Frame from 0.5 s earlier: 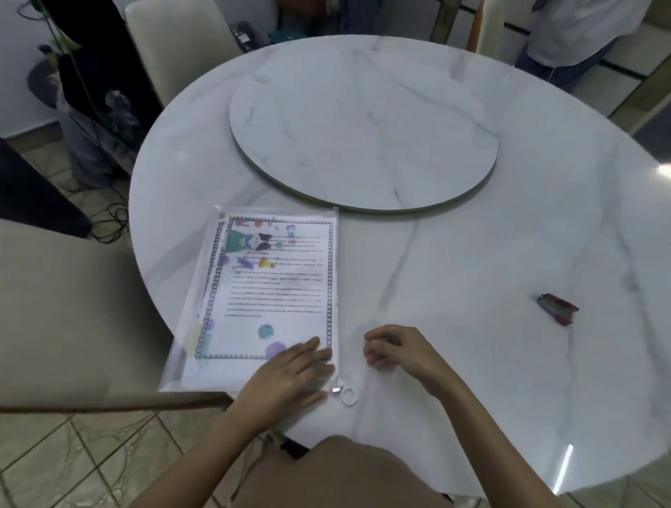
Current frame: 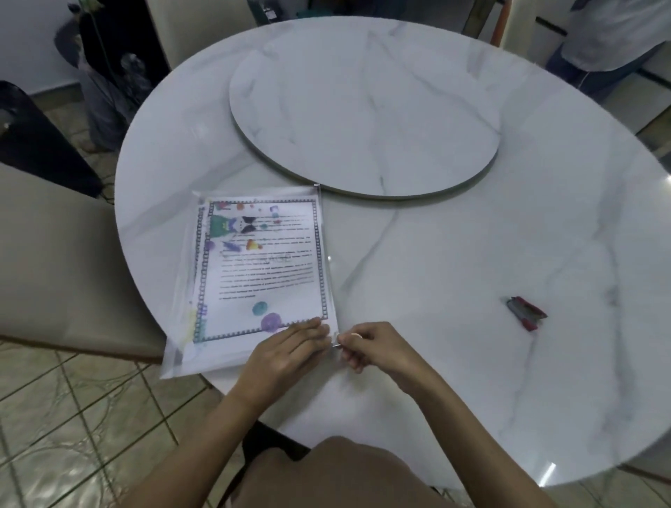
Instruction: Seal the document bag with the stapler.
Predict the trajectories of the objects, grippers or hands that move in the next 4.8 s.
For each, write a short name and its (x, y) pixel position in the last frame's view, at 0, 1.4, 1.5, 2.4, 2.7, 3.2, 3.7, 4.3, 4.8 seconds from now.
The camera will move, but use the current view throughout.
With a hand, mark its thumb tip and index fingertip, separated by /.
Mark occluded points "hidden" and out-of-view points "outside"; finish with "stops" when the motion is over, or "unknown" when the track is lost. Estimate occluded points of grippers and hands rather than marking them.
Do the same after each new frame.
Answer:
clear zip document bag with printed papers: (257, 278) (297, 281) (296, 281) (287, 281) (287, 281) (282, 285) (281, 279) (271, 277) (269, 295)
left hand: (326, 347)/(327, 339) (370, 357)/(368, 345) (364, 354)/(366, 335) (190, 287)/(200, 282) (195, 288)/(199, 279) (352, 369)/(355, 359) (349, 356)/(352, 347) (339, 344)/(344, 337) (330, 360)/(338, 346)
right hand: (336, 335)/(334, 348) (385, 348)/(382, 362) (386, 352)/(383, 363) (369, 309)/(352, 305) (367, 310)/(350, 306) (372, 339)/(365, 334) (365, 350)/(364, 361) (350, 326)/(354, 338) (344, 263)/(347, 272)

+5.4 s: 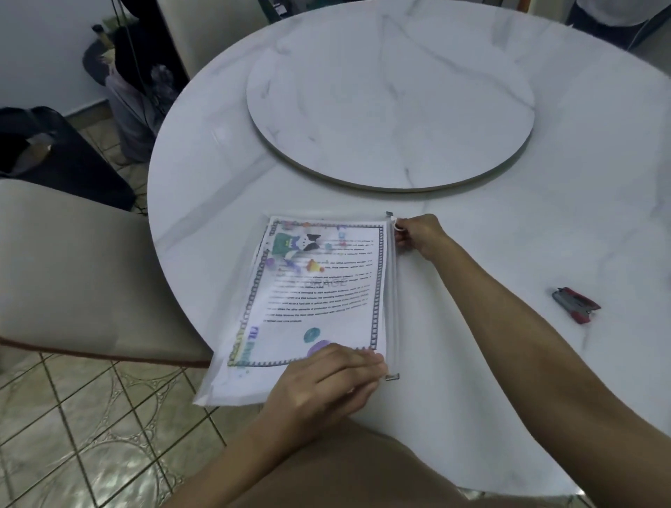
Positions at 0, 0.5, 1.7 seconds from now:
clear zip document bag with printed papers: (315, 304) (339, 307) (377, 302)
left hand: (376, 371)/(382, 361) (408, 390)/(413, 394) (339, 310)/(326, 257)
right hand: (392, 223)/(396, 231) (451, 301)/(445, 294) (560, 301)/(570, 295)

